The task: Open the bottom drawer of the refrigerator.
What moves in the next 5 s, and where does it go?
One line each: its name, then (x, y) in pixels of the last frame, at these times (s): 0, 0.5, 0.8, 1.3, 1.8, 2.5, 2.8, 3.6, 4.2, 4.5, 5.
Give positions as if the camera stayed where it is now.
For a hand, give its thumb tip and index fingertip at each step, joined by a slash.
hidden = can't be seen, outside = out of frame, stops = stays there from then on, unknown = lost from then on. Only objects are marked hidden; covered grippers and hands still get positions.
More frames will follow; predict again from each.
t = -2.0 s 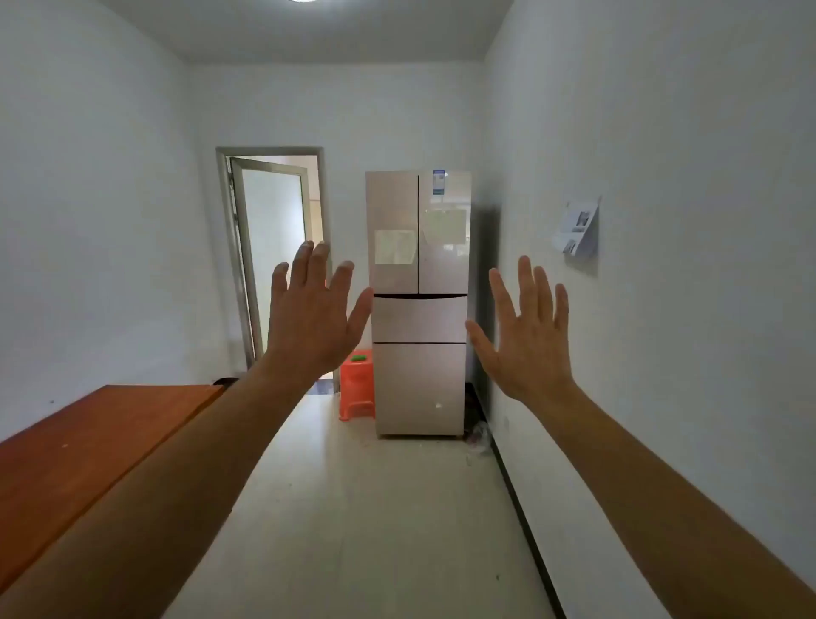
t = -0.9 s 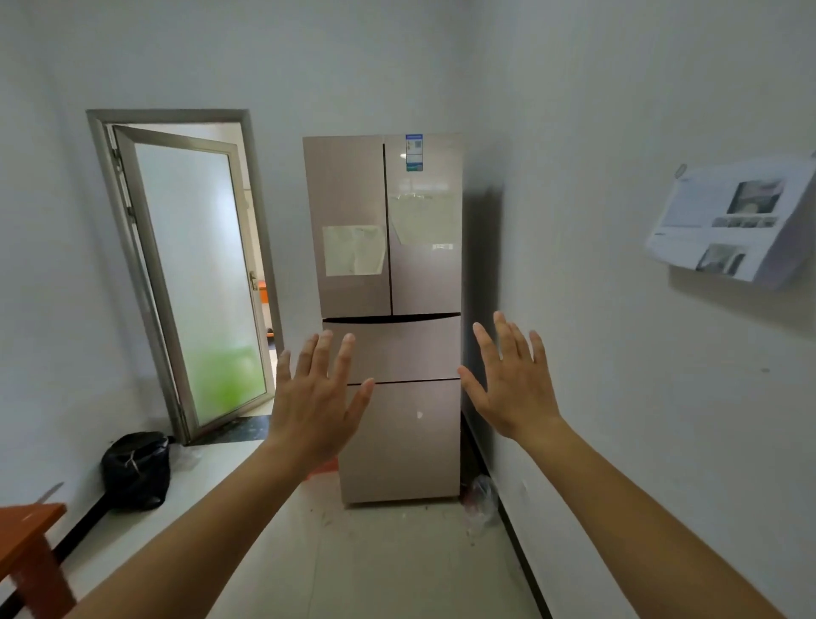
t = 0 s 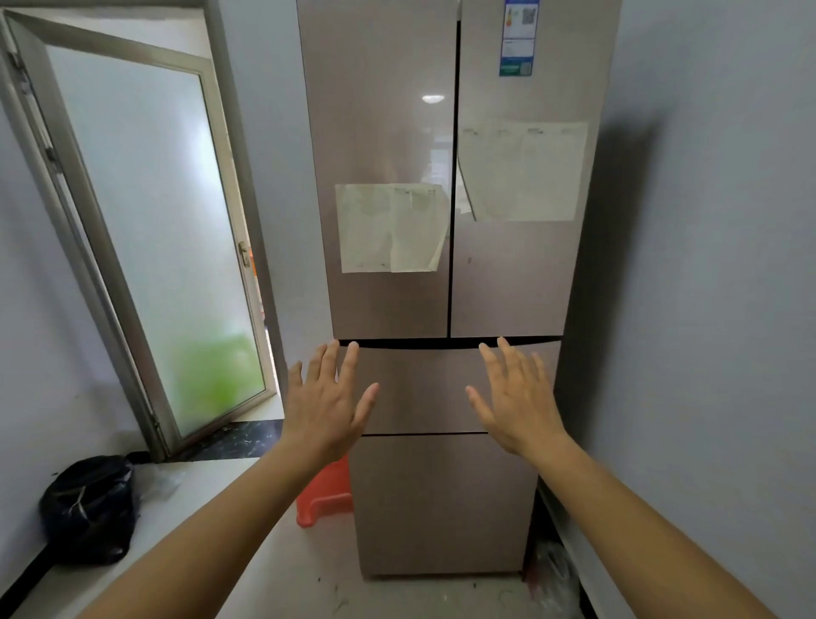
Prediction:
refrigerator middle compartment door: (440, 389) (440, 389) (440, 389) (452, 388) (459, 402) (554, 485) (594, 474) (638, 482) (626, 454) stops
left hand: (372, 382)/(350, 350) (367, 342)/(343, 329) (355, 338)/(336, 338) (354, 336)/(345, 345) (351, 363)/(351, 380) (556, 438)/(548, 413) (629, 459)/(633, 431) (543, 433)/(546, 401) (411, 401)/(404, 378) (405, 390)/(397, 378) (406, 365)/(405, 363)
right hand: (470, 385)/(485, 341) (421, 348)/(430, 331) (400, 357)/(408, 340) (392, 352)/(406, 354) (403, 378)/(416, 378) (590, 480)/(587, 467) (713, 523)/(721, 507) (622, 481)/(637, 448) (463, 407)/(473, 388) (443, 382)/(452, 373) (448, 363)/(448, 361)

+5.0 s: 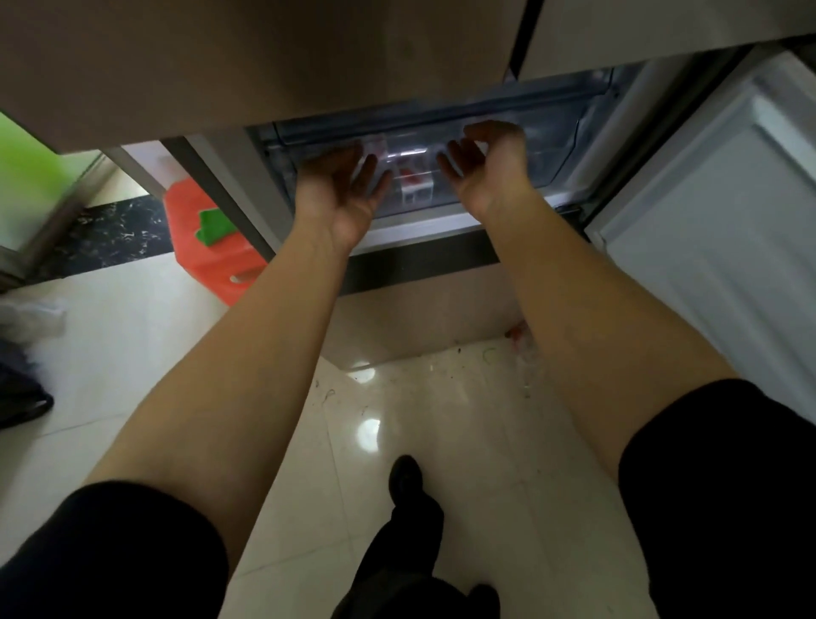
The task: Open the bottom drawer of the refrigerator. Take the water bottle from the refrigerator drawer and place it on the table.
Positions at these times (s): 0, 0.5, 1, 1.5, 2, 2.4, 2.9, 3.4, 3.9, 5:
clear plastic refrigerator drawer: (427, 156) (449, 184) (472, 248) (478, 261) (475, 252) stops
water bottle with red label: hidden hidden (425, 283) (425, 283) (436, 268) (431, 277) (443, 260) (487, 243) (511, 219) (232, 366)
water bottle with red label: hidden (536, 248) (536, 248) (536, 248) (527, 240) (508, 229) (510, 223) (569, 219) (587, 216) (428, 244)
left hand: (358, 162)/(354, 153) (342, 176)/(375, 201) (373, 296)/(390, 319) (376, 316)/(366, 358) (424, 290)/(376, 240) (418, 306)/(378, 254) (434, 292)/(389, 234) (489, 264)/(457, 180) (535, 244)/(500, 181) (297, 318)/(108, 261)
right hand: (467, 138)/(468, 134) (483, 147)/(465, 165) (507, 279)/(495, 280) (517, 288)/(584, 297) (520, 256)/(570, 210) (498, 246)/(518, 214) (503, 247)/(523, 211) (541, 246)/(591, 200) (561, 235)/(602, 198) (394, 287)/(450, 125)

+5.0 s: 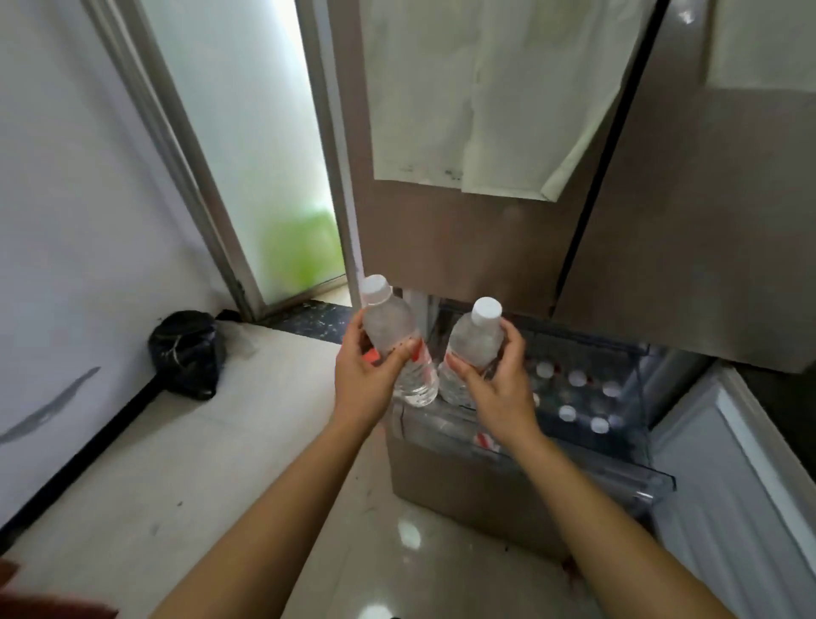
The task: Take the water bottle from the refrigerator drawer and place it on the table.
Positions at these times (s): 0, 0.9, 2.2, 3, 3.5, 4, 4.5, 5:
water bottle with red label: (398, 342) hidden hidden outside outside outside outside hidden
water bottle with red label: (471, 354) hidden outside outside outside outside outside hidden

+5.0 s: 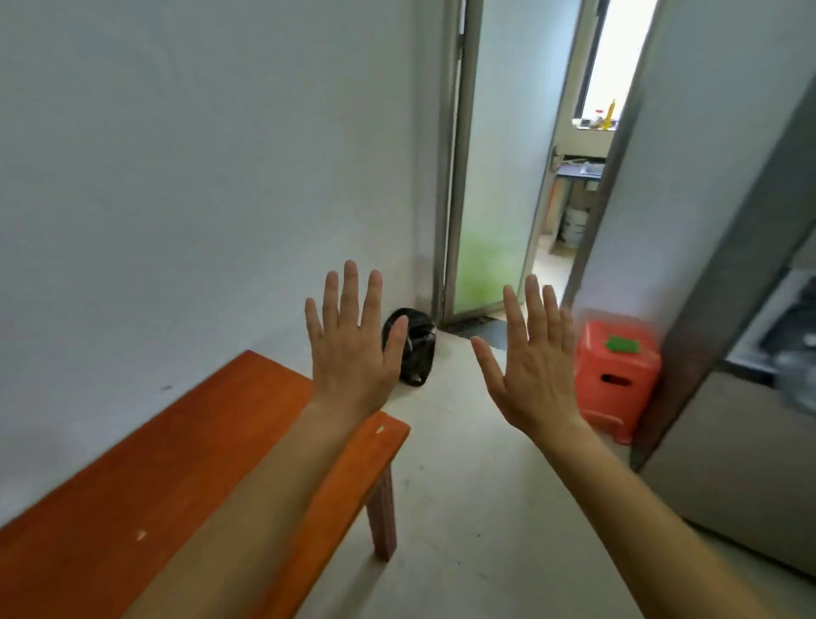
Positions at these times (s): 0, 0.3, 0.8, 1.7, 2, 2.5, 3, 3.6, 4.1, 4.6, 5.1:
left hand: (400, 315)/(371, 271) (701, 317)/(682, 255) outside outside outside outside outside outside outside outside outside
right hand: (480, 340)/(513, 288) (797, 355)/outside outside outside outside outside outside outside outside outside outside

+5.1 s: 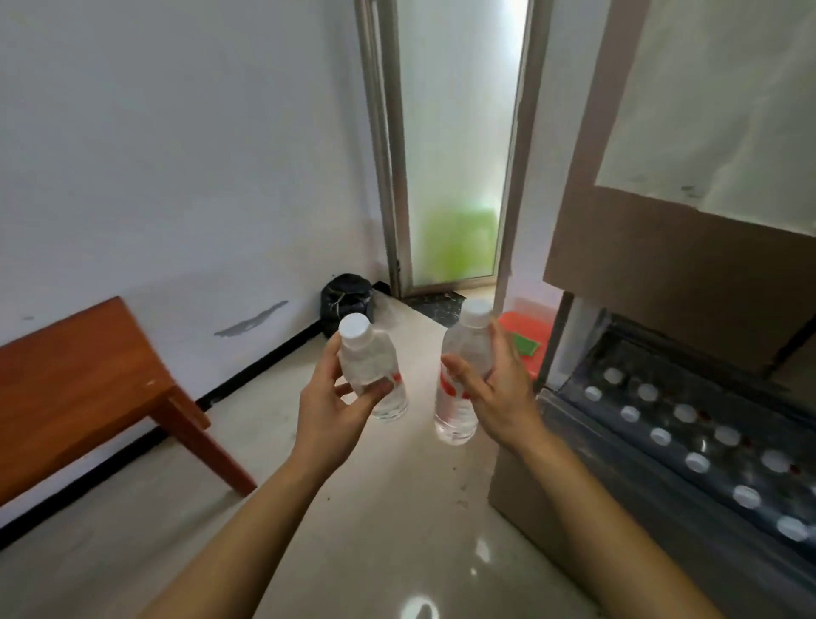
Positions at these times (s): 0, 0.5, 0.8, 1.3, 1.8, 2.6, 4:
water bottle with red label: (372, 368) outside outside outside outside outside outside
water bottle with red label: (463, 373) outside outside outside outside outside outside
left hand: (392, 384)/(354, 329) outside outside outside outside outside outside
right hand: (445, 351)/(469, 315) (6, 420)/(35, 382) outside outside outside outside outside

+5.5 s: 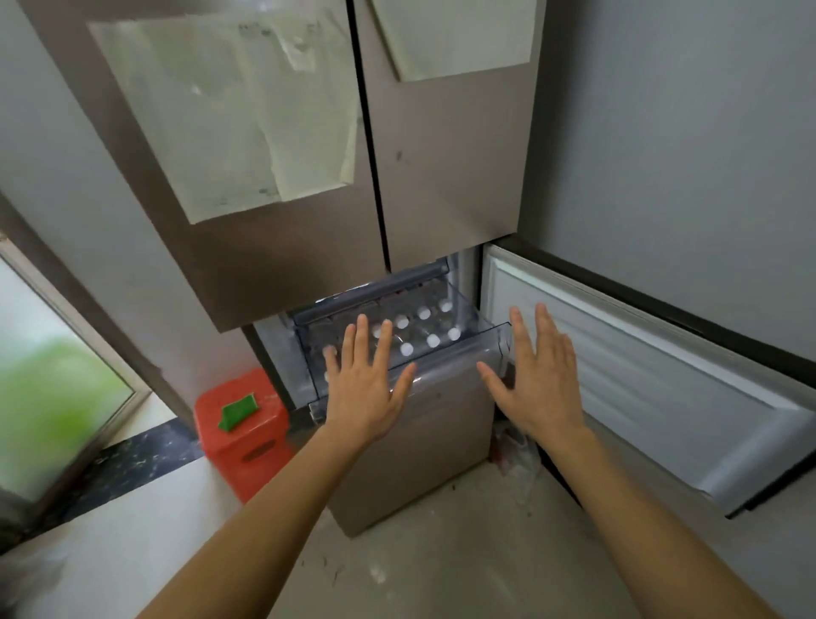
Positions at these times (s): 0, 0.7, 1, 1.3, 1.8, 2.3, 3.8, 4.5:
water bottle with red label: hidden (355, 316) (355, 316) (353, 321) (356, 311) (387, 325) (330, 310) hidden
water bottle with red label: hidden (400, 309) (400, 309) (401, 315) (405, 307) (429, 322) (391, 291) outside
left hand: (411, 363)/(384, 320) (381, 334)/(356, 317) (372, 345)/(356, 326) (371, 344)/(361, 326) (379, 358)/(364, 348) (382, 333)/(370, 328) (340, 331)/(288, 307) unknown
right hand: (483, 361)/(520, 307) (420, 318)/(427, 294) (397, 316)/(404, 307) (394, 316)/(401, 319) (397, 321)/(424, 305) (428, 307)/(434, 307) (380, 316)/(390, 263) outside

